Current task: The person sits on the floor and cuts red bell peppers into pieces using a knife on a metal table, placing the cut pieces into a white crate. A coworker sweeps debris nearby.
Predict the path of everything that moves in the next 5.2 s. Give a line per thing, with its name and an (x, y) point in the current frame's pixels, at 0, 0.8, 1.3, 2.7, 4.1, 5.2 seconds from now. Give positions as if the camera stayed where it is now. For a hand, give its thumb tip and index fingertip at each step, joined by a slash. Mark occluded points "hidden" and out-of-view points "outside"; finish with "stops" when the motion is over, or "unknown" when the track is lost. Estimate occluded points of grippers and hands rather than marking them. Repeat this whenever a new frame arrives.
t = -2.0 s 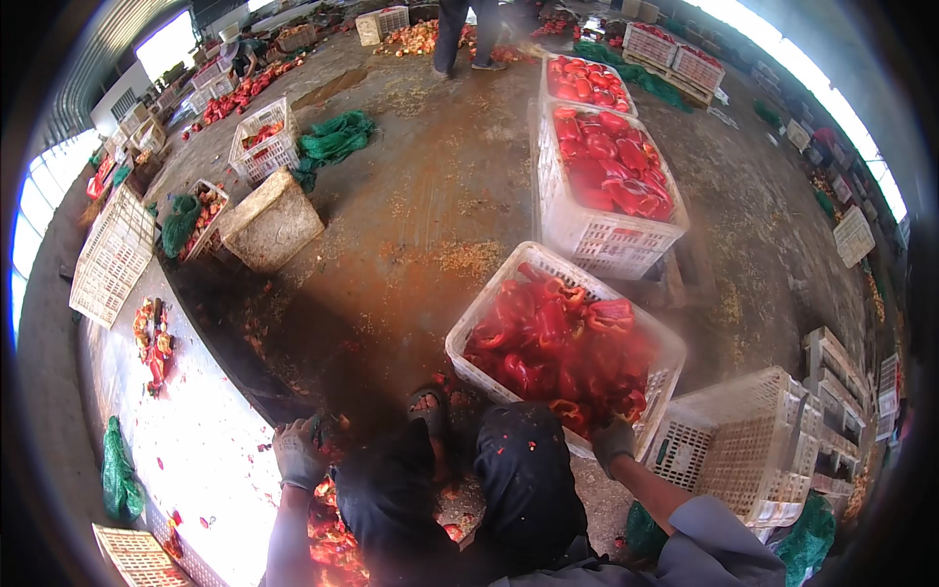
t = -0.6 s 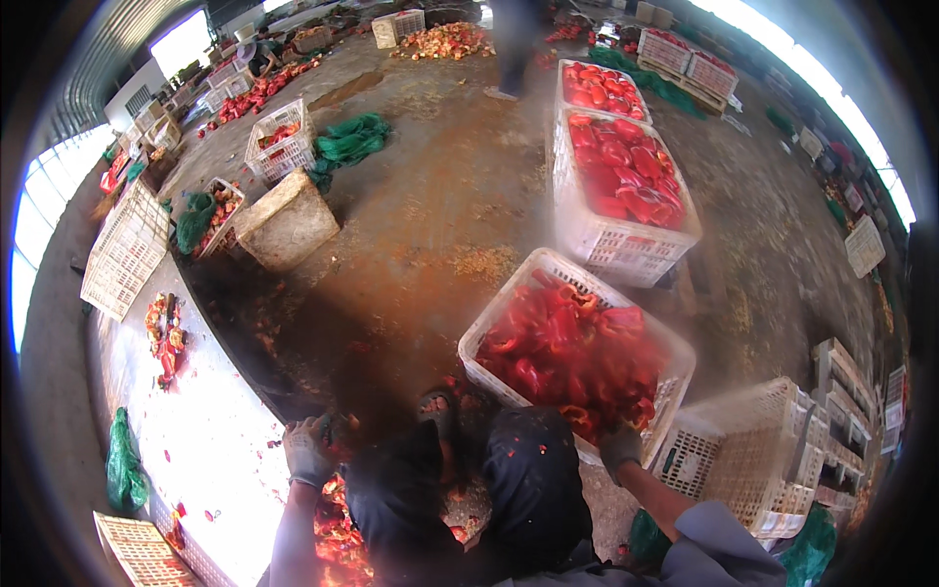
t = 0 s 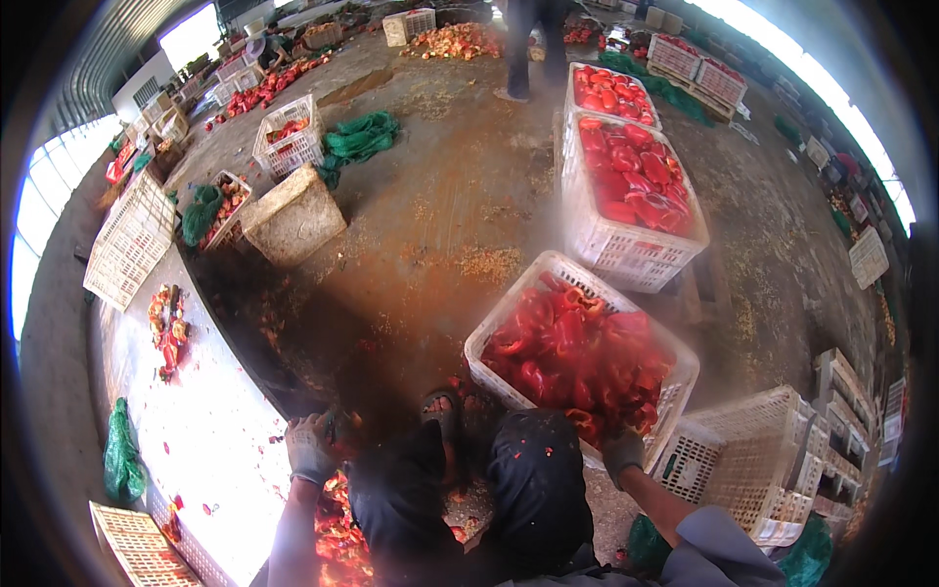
left hand: (350, 447)/(335, 415) (344, 436)/(332, 418) (341, 433)/(334, 416) (336, 436)/(332, 414) (338, 434)/(333, 417) (342, 429)/(335, 421)

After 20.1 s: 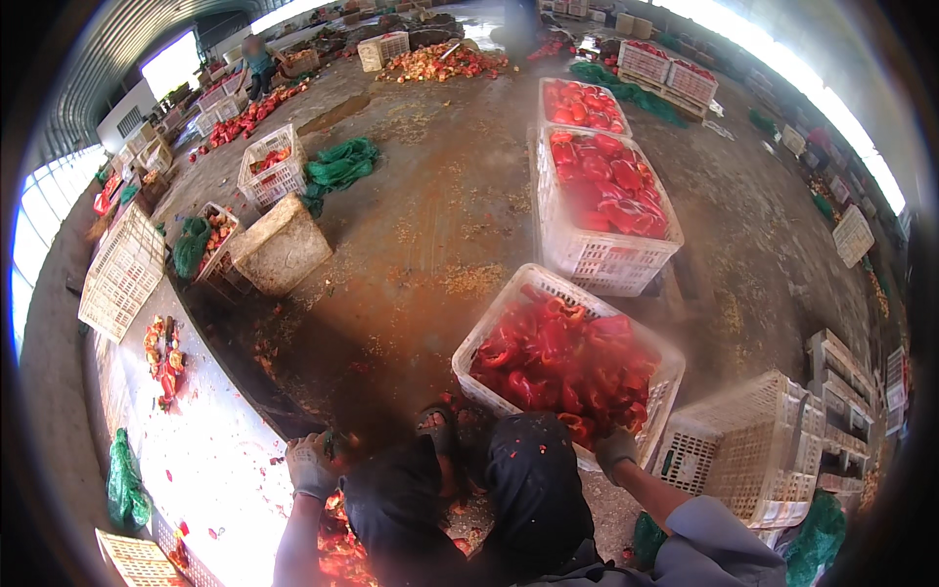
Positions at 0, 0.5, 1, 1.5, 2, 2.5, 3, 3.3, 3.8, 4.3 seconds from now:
left hand: (345, 456)/(333, 437) (343, 456)/(332, 437) (342, 453)/(332, 436) (341, 454)/(331, 436) (340, 455)/(332, 435) (343, 452)/(332, 442) (419, 394)/(409, 380) (455, 404)/(450, 384) (470, 394)/(465, 389) (463, 397)/(456, 392)

